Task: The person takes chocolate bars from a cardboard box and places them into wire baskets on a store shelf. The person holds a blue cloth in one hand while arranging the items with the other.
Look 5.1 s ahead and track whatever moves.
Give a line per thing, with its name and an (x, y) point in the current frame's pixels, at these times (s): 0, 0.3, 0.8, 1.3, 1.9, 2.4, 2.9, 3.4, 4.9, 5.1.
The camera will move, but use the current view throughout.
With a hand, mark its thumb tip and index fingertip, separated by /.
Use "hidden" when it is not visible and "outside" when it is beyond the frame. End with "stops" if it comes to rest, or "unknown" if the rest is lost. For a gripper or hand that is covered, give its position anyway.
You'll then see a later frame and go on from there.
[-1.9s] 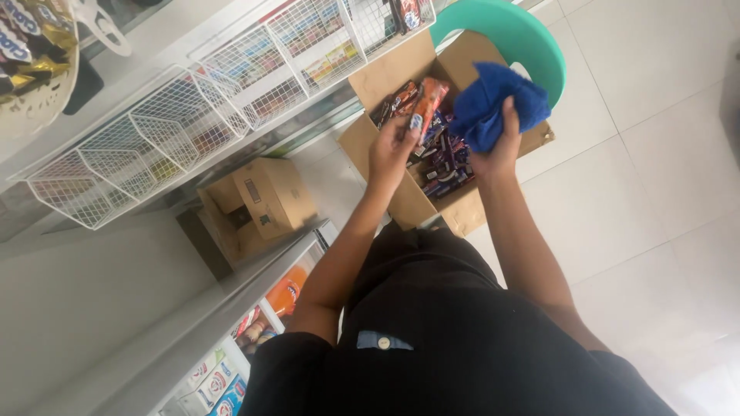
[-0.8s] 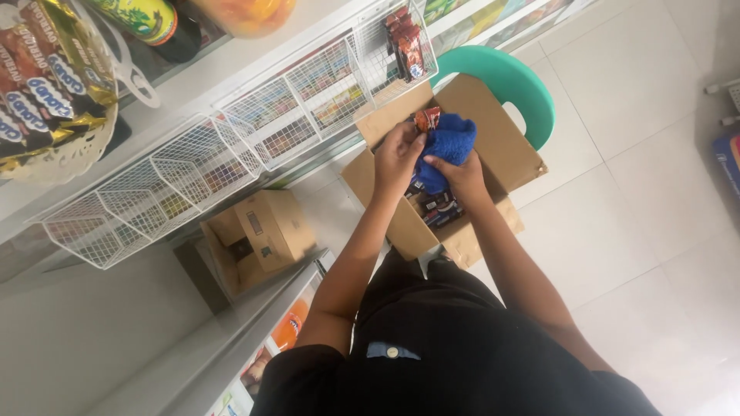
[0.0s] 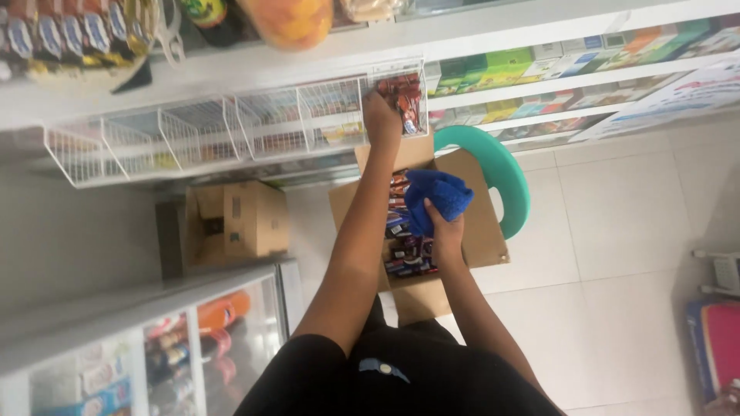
blue cloth: (436, 198) (456, 209) (450, 214) (437, 226) (391, 232) (340, 239) (341, 231) (370, 251) (383, 212) (370, 213)
orange-brown chocolate bar: hidden hidden hidden hidden (365, 226) (300, 242) (295, 266) (341, 241) (348, 117) (348, 117)
left hand: (393, 99)/(385, 97) (375, 146)/(374, 127) (378, 223)/(378, 216) (388, 194)/(376, 180) (374, 218)/(365, 203) (306, 243)/(305, 227) (315, 271)/(297, 249) (347, 250)/(339, 235) (336, 145)/(331, 127) (330, 144)/(332, 138)
right hand: (424, 199)/(443, 195) (454, 220)/(463, 204) (462, 215)/(461, 204) (444, 220)/(450, 216) (377, 233)/(395, 216) (336, 261)/(344, 234) (329, 234)/(334, 213) (355, 264)/(361, 231) (373, 211)/(388, 191) (361, 213)/(375, 196)

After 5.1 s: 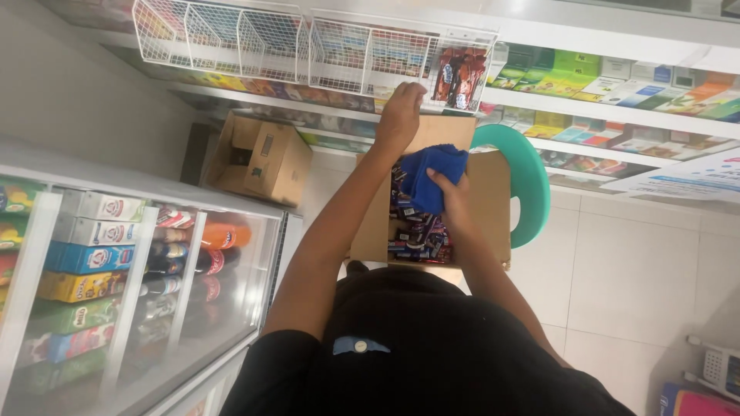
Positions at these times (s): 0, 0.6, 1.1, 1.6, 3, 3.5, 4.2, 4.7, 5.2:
blue cloth: (432, 174) (471, 195) (454, 147) (490, 168) (483, 214) (482, 202) (442, 165) (428, 190) (452, 186)
orange-brown chocolate bar: (446, 76) (460, 82) (426, 121) (461, 65) hidden hidden hidden hidden hidden
orange-brown chocolate bar: hidden hidden hidden hidden hidden (435, 157) (417, 171) (408, 175) (431, 152)
left hand: (421, 97)/(426, 92) (450, 64)/(451, 64) (426, 133)/(431, 107) (456, 74)/(451, 60) (423, 201)/(422, 188) (441, 168)/(440, 155) (422, 172)/(421, 161) (421, 167)/(420, 164) (424, 135)/(413, 137)
right hand: (427, 170)/(441, 162) (475, 193)/(489, 181) (446, 145)/(464, 127) (492, 163)/(512, 154) (478, 204)/(497, 204) (477, 192)/(496, 194) (432, 156)/(441, 158) (411, 186)/(430, 177) (442, 175)/(464, 170)

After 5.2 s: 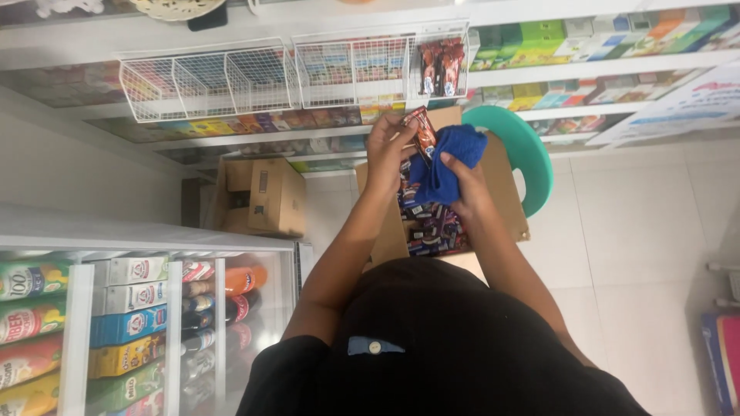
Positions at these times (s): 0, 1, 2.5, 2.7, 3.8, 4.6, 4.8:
blue cloth: (449, 162) (429, 162) (481, 149) (487, 151) (497, 168) (445, 168) (452, 167)
orange-brown chocolate bar: (423, 133) (399, 136) (428, 78) stops
orange-brown chocolate bar: hidden hidden hidden hidden (442, 162) (421, 162) (422, 163)
left hand: (414, 120)/(403, 124) (411, 149)/(399, 122) (432, 99)/(425, 58) (430, 130)/(436, 121) (443, 165)/(443, 166) (430, 175)/(427, 155) (427, 168)/(427, 159)
right hand: (437, 153)/(454, 144) (413, 157)/(437, 151) (472, 141)/(489, 138) (472, 143)/(494, 136) (484, 155)/(501, 156) (429, 160)/(447, 147) (435, 163)/(446, 156)

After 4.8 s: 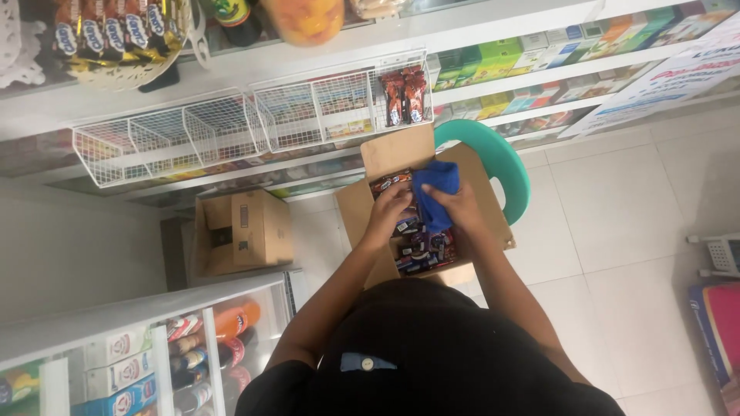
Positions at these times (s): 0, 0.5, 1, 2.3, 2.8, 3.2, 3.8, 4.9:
blue cloth: (436, 192) (433, 196) (422, 199) (491, 127) (462, 129) (463, 153) (464, 198) (443, 175)
orange-brown chocolate bar: (405, 192) (418, 169) (410, 167) (400, 97) stops
left hand: (410, 194)/(410, 182) (419, 175)/(417, 165) (418, 176)/(412, 161) (403, 101)/(391, 95) (402, 108)/(382, 91) (393, 165)/(398, 158) (408, 204)/(402, 191) (421, 214)/(415, 199)
right hand: (419, 190)/(428, 180) (414, 200)/(435, 182) (407, 205)/(420, 181) (480, 121)/(507, 109) (449, 124)/(471, 111) (452, 157)/(477, 138) (451, 198)/(472, 187) (434, 164)/(444, 163)

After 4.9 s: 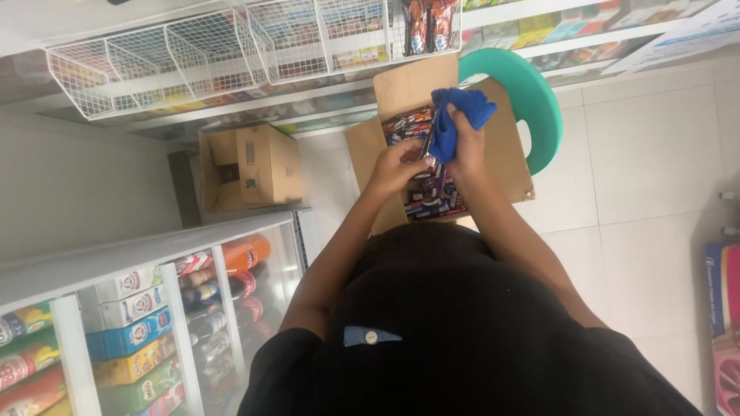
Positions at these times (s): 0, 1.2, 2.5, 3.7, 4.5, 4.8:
blue cloth: (459, 119) (447, 136) (479, 117) (494, 139) (433, 136) (425, 142)
orange-brown chocolate bar: (429, 141) (426, 104) (415, 21) (422, 22) stops
orange-brown chocolate bar: hidden hidden hidden (422, 159) (409, 129) (412, 117)
left hand: (430, 162)/(425, 146) (428, 112)/(420, 99) (411, 41)/outside (423, 156)/(424, 159) (426, 123)/(425, 117) (410, 105)/(409, 102)
right hand: (449, 105)/(461, 104) (429, 142)/(455, 123) (468, 120)/(495, 103) (482, 139)/(505, 126) (414, 156)/(432, 115) (401, 164)/(419, 127)

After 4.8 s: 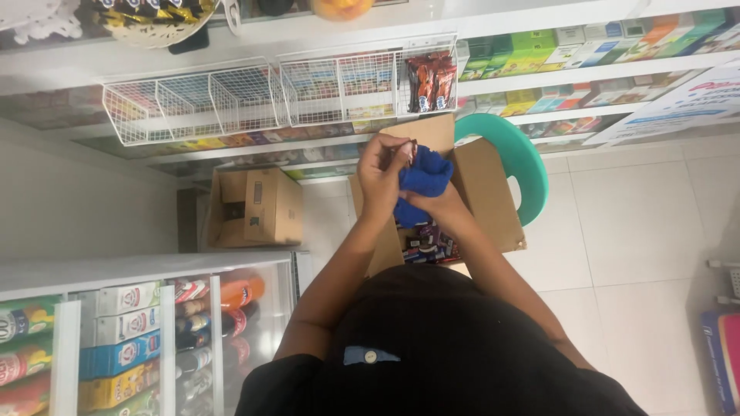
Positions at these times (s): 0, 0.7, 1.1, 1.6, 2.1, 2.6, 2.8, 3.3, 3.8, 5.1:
blue cloth: (422, 180) (451, 180) (445, 180) (469, 173) (464, 165) (466, 156) (461, 151) (444, 141) (446, 141) (468, 190)
orange-brown chocolate bar: (410, 154) (418, 150) (417, 157) (425, 172) (413, 120) (428, 89) (428, 89) (430, 89) (425, 90) (429, 80)
left hand: (409, 143)/(408, 141) (414, 134)/(409, 132) (435, 166)/(433, 148) (433, 173)/(429, 166) (412, 113)/(406, 101) (413, 65)/(416, 54) (409, 52)/(414, 54) (411, 62)/(416, 55) (412, 57)/(413, 56) (414, 177)/(415, 176)
right hand: (400, 198)/(417, 169) (420, 173)/(451, 152) (424, 191)/(441, 166) (447, 167)/(478, 159) (442, 160)/(463, 152) (456, 155)/(468, 140) (451, 151)/(463, 132) (438, 143)/(450, 131) (438, 141)/(449, 126) (457, 189)/(475, 183)

